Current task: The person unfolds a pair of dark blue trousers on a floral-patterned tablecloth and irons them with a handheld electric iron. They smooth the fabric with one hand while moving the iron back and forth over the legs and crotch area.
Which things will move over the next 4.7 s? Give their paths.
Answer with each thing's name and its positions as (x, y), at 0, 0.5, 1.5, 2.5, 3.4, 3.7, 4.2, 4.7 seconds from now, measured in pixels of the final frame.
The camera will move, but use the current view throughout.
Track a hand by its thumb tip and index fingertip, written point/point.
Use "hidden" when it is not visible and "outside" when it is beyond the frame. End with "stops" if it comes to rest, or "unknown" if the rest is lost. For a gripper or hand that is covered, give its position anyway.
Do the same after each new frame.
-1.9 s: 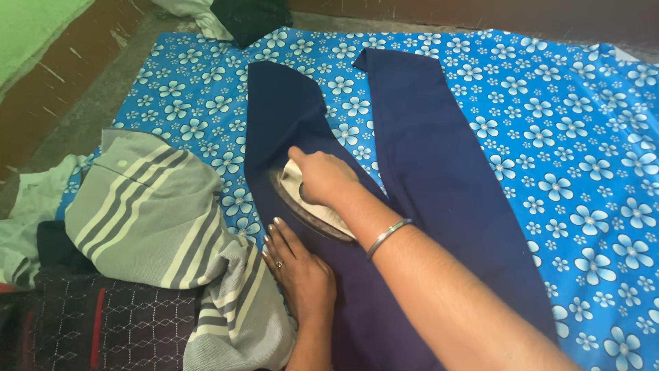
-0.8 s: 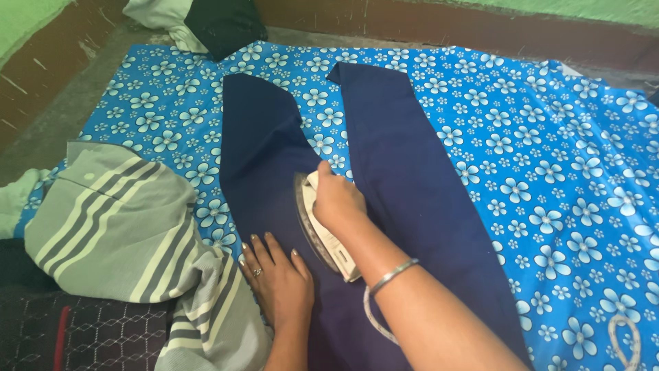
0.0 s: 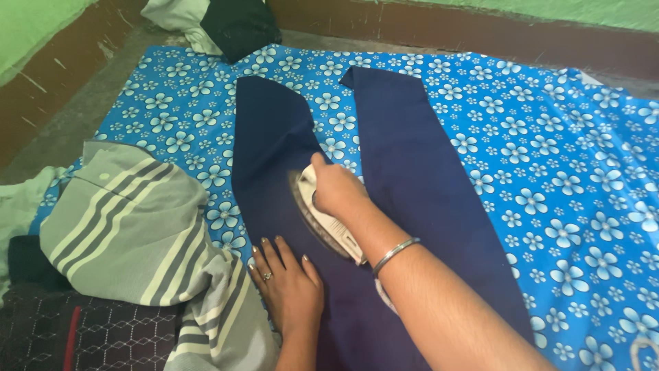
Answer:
white electric iron: (324, 212) (315, 211) (309, 211) (316, 209) (331, 212) (325, 208) (304, 232) (295, 231)
left hand: (303, 258)/(275, 238) (302, 259)/(275, 238) (300, 258)/(274, 235) (300, 263)/(272, 235) (299, 260)/(273, 235) (297, 261)/(271, 235) (298, 264)/(265, 236) (290, 261)/(259, 235)
right hand: (322, 193)/(320, 167) (315, 191)/(308, 167) (313, 191)/(302, 167) (319, 183)/(313, 163) (334, 181)/(335, 153) (323, 184)/(321, 152) (303, 212)/(290, 187) (291, 223)/(278, 194)

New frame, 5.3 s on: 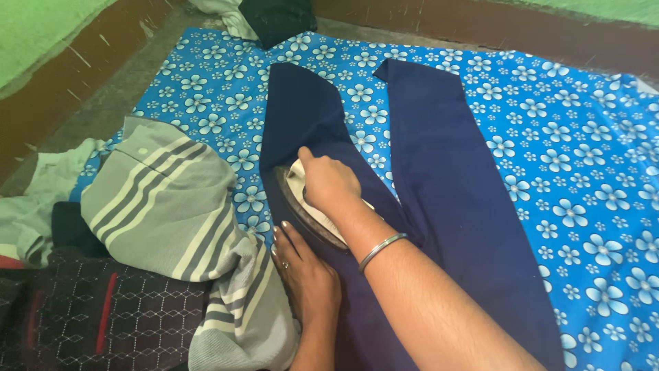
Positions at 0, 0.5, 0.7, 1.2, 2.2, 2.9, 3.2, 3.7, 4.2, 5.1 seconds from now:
white electric iron: (313, 206) (335, 240) (346, 233) (363, 208) (367, 214) (356, 263) (343, 233) (347, 286) (330, 245) (334, 251)
left hand: (311, 256)/(281, 225) (314, 255)/(287, 223) (319, 253)/(298, 227) (325, 251)/(300, 229) (323, 249)/(298, 228) (302, 244)/(302, 229) (301, 244)/(301, 228) (290, 245)/(288, 213) (286, 246)/(274, 199) (295, 237)/(292, 217)
right hand: (315, 188)/(307, 162) (334, 217)/(323, 195) (346, 211)/(343, 190) (368, 174)/(371, 153) (370, 185)/(373, 158) (364, 235)/(362, 217) (348, 209)/(346, 187) (349, 262)/(344, 238) (330, 221)/(327, 202) (336, 219)/(338, 207)

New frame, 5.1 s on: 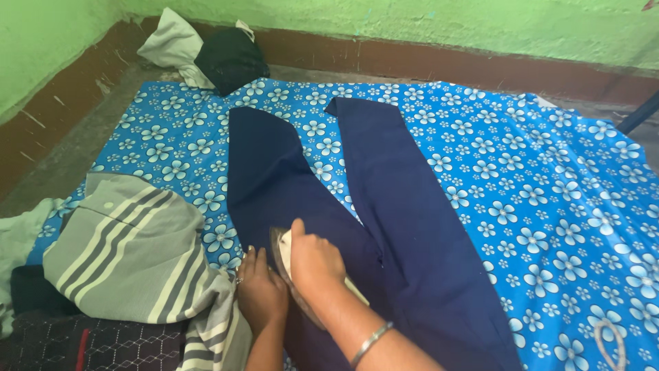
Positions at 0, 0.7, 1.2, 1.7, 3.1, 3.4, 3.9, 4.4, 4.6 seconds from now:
white electric iron: (305, 276) (337, 297) (330, 242) (340, 267) (344, 247) (339, 231) (336, 262) (324, 228) (321, 248)
left hand: (266, 269)/(261, 250) (283, 271)/(266, 252) (302, 263)/(284, 241) (303, 266)/(285, 244) (311, 266)/(294, 243) (309, 265)/(292, 242) (303, 269)/(291, 244) (301, 266)/(289, 243) (296, 269)/(282, 243)
right hand: (303, 246)/(303, 234) (343, 265)/(339, 248) (336, 210)/(336, 187) (345, 241)/(344, 218) (344, 213)/(347, 197) (341, 206)/(342, 186) (338, 239)/(334, 217) (324, 208)/(321, 184) (319, 226)/(314, 206)

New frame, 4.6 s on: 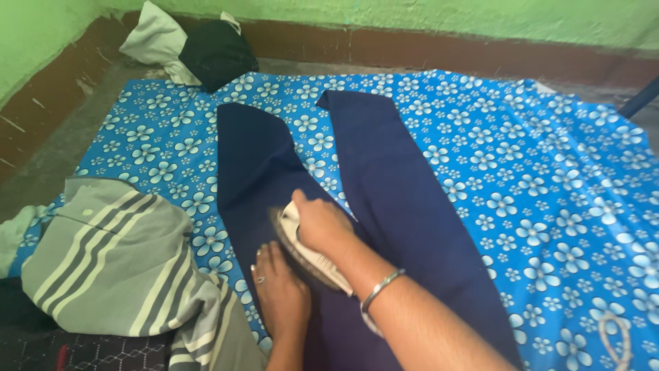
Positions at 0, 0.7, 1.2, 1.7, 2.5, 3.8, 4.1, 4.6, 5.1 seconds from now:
white electric iron: (310, 248) (292, 234) (295, 265) (295, 232) (313, 260) (305, 226) (305, 235) (293, 250) (275, 240)
left hand: (285, 271)/(271, 244) (270, 271)/(254, 244) (271, 273)/(250, 247) (271, 275)/(252, 244) (276, 270)/(260, 248) (284, 266)/(262, 247) (282, 266)/(259, 246) (272, 271)/(241, 242) (271, 272)/(237, 244)
right hand: (307, 225)/(301, 204) (290, 213)/(285, 192) (290, 245)/(280, 224) (294, 212)/(288, 190) (317, 228)/(314, 208) (303, 205)/(299, 178) (296, 217)/(290, 191) (288, 233)/(273, 213) (268, 232)/(256, 209)

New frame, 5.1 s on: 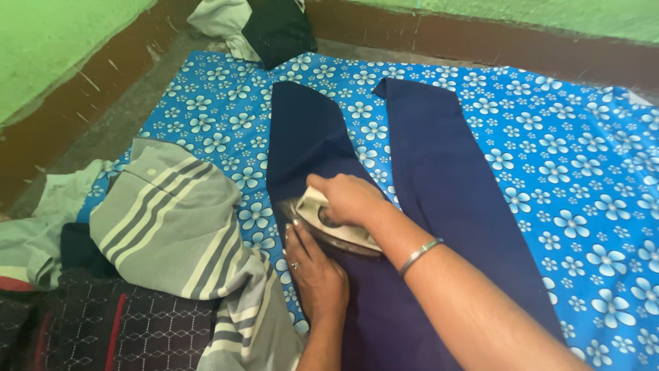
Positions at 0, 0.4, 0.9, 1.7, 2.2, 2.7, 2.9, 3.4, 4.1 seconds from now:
white electric iron: (332, 224) (343, 240) (324, 210) (358, 205) (370, 218) (376, 201) (373, 200) (359, 227) (355, 227)
left hand: (322, 255)/(294, 222) (323, 251)/(288, 223) (325, 250)/(290, 222) (332, 249)/(309, 228) (334, 249)/(310, 229) (336, 248)/(310, 228) (335, 249)/(310, 228) (334, 249)/(310, 228) (329, 251)/(309, 228)
right hand: (325, 214)/(316, 190) (340, 230)/(321, 208) (324, 196)/(311, 169) (359, 188)/(346, 163) (366, 205)/(359, 179) (381, 181)/(367, 152) (374, 183)/(366, 155) (362, 204)/(359, 182) (345, 214)/(339, 185)

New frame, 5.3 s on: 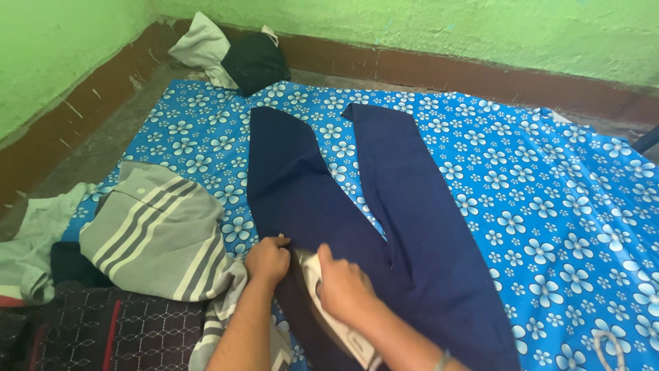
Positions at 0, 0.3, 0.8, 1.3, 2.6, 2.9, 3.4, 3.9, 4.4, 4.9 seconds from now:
white electric iron: (333, 305) (327, 310) (329, 299) (339, 276) (348, 238) (352, 263) (345, 236) (333, 249) (328, 231) (330, 234)
left hand: (279, 251)/(286, 237) (278, 236)/(270, 223) (282, 236)/(273, 227) (289, 241)/(282, 233) (310, 256)/(292, 233) (311, 258)/(293, 235) (308, 256)/(290, 234) stops
right hand: (325, 283)/(327, 258) (329, 287)/(325, 266) (320, 277)/(320, 250) (333, 252)/(334, 239) (355, 207)/(358, 191) (356, 235)/(363, 212) (350, 207)/(354, 190) (330, 231)/(330, 208) (332, 210)/(332, 189) (321, 210)/(332, 192)

